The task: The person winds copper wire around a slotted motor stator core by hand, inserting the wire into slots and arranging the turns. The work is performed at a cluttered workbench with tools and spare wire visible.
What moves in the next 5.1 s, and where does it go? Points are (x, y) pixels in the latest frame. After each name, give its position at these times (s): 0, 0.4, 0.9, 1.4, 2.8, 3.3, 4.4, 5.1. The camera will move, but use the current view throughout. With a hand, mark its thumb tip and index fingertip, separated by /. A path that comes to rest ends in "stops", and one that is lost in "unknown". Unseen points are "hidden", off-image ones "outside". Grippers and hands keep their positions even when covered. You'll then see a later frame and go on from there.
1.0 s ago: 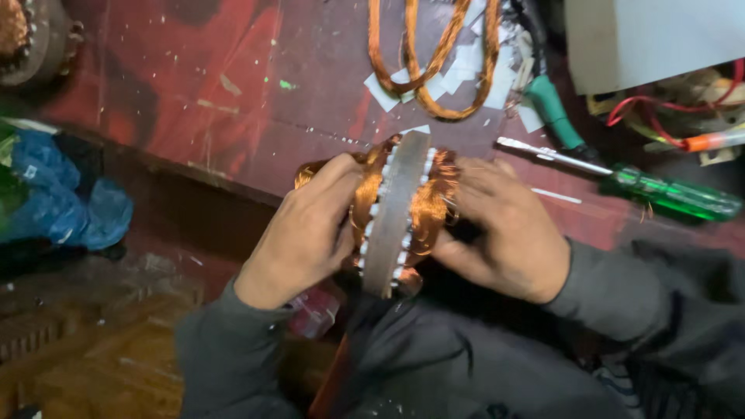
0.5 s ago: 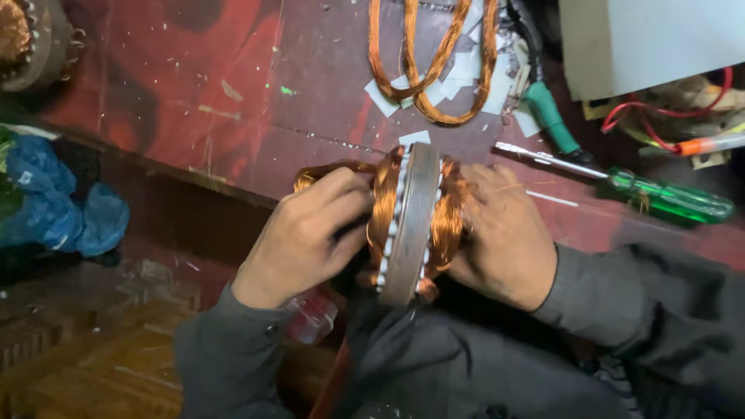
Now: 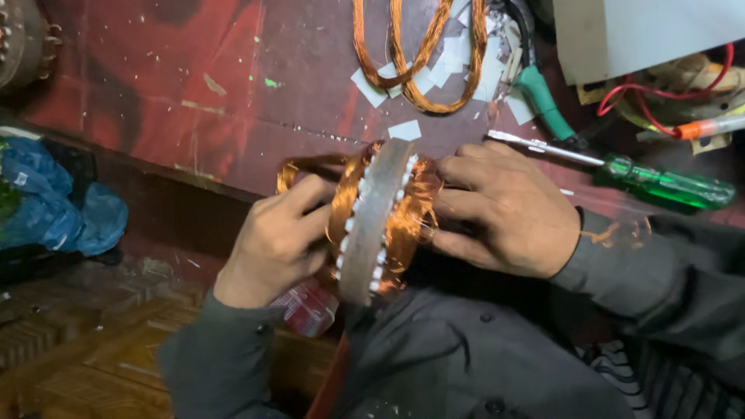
slotted motor stator with copper windings: (378, 219) (375, 211) (384, 204) (382, 210) (378, 194) (390, 216) (379, 214) (378, 208)
left hand: (323, 237)/(345, 209) (340, 225)/(349, 205) (335, 222)/(345, 208) (326, 189)/(321, 157) (380, 169)/(377, 101) (391, 182)/(394, 136) (404, 181)/(398, 128) (366, 223)/(356, 193)
right hand: (436, 242)/(446, 212) (432, 231)/(436, 204) (471, 223)/(411, 200) (466, 218)/(445, 191) (427, 170)/(449, 140) (427, 175)/(439, 142) (441, 186)/(428, 156) (435, 207)/(433, 162)

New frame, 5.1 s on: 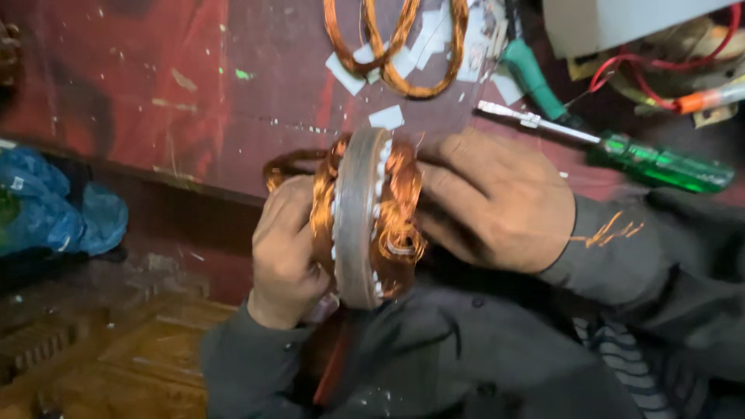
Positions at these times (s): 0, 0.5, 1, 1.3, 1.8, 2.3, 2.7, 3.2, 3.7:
slotted motor stator with copper windings: (362, 216) (369, 214) (373, 209) (371, 210) (374, 212) (373, 215) (368, 200) (376, 190) (372, 175)
left hand: (352, 231)/(339, 202) (354, 223)/(349, 192) (353, 223)/(350, 196) (353, 228)/(346, 203) (349, 226)/(348, 206) (327, 236)/(333, 223) (322, 223)/(338, 205) (333, 229)/(342, 224) (331, 227)/(351, 213)
right hand: (421, 211)/(414, 168) (417, 227)/(408, 180) (440, 228)/(422, 183) (448, 227)/(435, 194) (440, 223)/(433, 191) (478, 221)/(429, 195) (472, 204)/(413, 190) (424, 181)/(430, 127) (411, 135)/(438, 115)

